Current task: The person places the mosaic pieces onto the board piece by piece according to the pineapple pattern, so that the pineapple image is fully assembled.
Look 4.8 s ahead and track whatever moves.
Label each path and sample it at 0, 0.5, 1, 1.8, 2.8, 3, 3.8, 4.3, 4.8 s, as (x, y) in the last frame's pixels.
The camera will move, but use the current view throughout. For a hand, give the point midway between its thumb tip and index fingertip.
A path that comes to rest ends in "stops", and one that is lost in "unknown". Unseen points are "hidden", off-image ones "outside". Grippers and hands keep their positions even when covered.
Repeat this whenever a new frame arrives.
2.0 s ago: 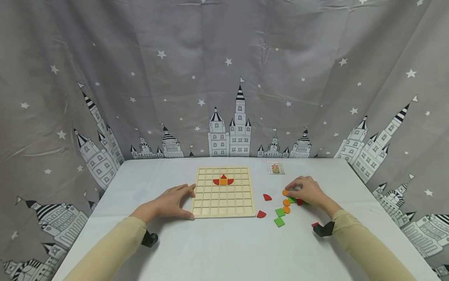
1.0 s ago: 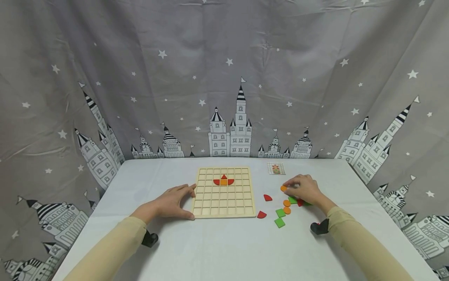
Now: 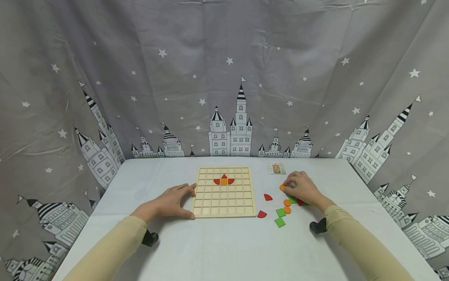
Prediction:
orange round mosaic piece: (283, 187) (255, 182) (229, 187) (224, 188) stops
right hand: (274, 188) (248, 182) (221, 187) (217, 187) (253, 182) (257, 190) (256, 196) (259, 195) (260, 195)

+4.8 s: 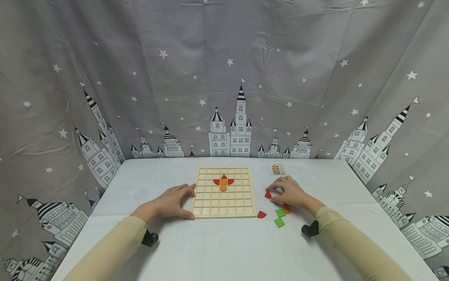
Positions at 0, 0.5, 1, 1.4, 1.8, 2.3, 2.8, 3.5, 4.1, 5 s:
red quarter-circle mosaic piece: (268, 194) (268, 195) (260, 189) (242, 186) (233, 187) stops
right hand: (260, 195) (260, 196) (252, 190) (234, 186) (225, 186) (224, 187) (225, 188) (245, 189) (254, 214) (254, 215)

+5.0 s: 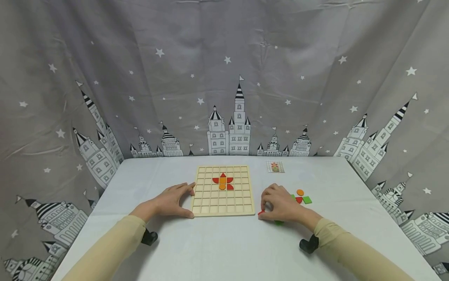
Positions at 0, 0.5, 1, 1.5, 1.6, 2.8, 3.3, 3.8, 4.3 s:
red quarter-circle mosaic piece: (261, 213) (261, 213) (262, 214) (264, 211) (265, 210) (266, 210) (265, 210) (259, 194) (230, 184)
right hand: (253, 214) (255, 213) (254, 212) (255, 212) (256, 212) (260, 209) (259, 210) (253, 195) (224, 184)

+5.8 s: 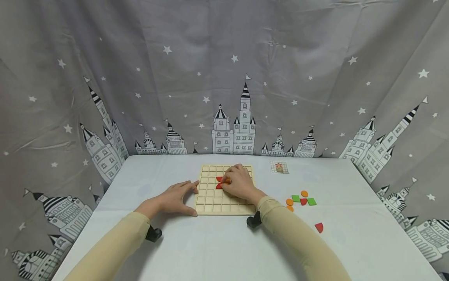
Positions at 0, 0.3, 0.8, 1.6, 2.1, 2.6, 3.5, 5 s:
green square mosaic piece: (311, 201) (311, 201) (311, 201) (311, 201) (311, 201) (311, 202) (311, 201) (279, 188)
right hand: (213, 184) (213, 184) (219, 178) (274, 184) (301, 198) (304, 200) (305, 201) (272, 189)

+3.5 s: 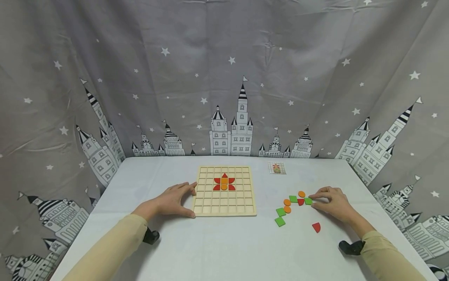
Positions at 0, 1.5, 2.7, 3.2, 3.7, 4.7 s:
green square mosaic piece: (309, 201) (276, 188) (225, 193) stops
right hand: (302, 201) (270, 189) (219, 193) (218, 193) (218, 192) (279, 181)

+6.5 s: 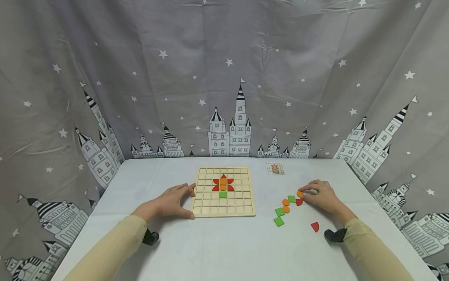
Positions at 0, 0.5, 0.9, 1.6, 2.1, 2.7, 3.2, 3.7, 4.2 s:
orange round mosaic piece: (300, 194) (299, 194) (294, 190) (244, 189) (233, 193) stops
right hand: (291, 193) (291, 194) (285, 190) (236, 190) (224, 193) (223, 193) (223, 194) (241, 183) (271, 190)

